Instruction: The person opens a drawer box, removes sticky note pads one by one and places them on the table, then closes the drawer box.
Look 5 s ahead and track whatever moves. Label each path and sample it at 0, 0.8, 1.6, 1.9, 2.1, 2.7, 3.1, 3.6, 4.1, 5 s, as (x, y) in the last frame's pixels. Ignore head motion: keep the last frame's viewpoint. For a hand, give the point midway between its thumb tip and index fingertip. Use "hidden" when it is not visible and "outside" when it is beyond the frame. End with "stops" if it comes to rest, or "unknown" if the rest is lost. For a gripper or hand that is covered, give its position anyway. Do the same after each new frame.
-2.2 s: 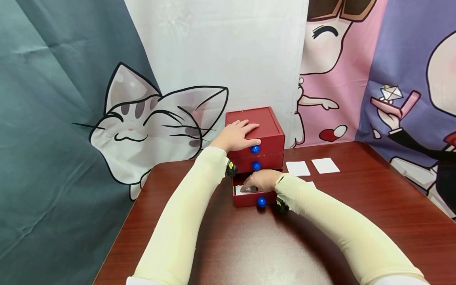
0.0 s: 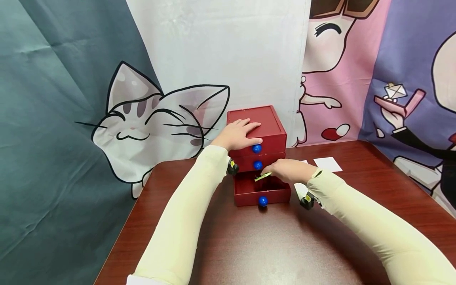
pale sticky note pad: (263, 177) (302, 169) (329, 180) (331, 182) (334, 186) (337, 186) stops
right hand: (267, 180) (308, 171) (334, 180) (337, 182) (337, 189) (314, 178) (282, 179) (257, 204) (262, 204) (258, 198)

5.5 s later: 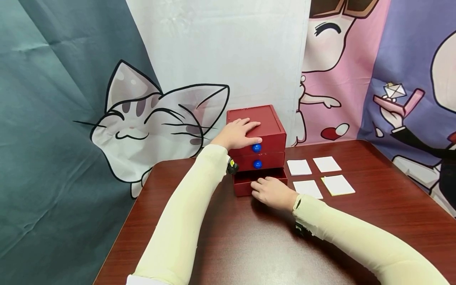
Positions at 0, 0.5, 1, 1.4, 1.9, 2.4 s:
right hand: (257, 193) (256, 189) (256, 186) stops

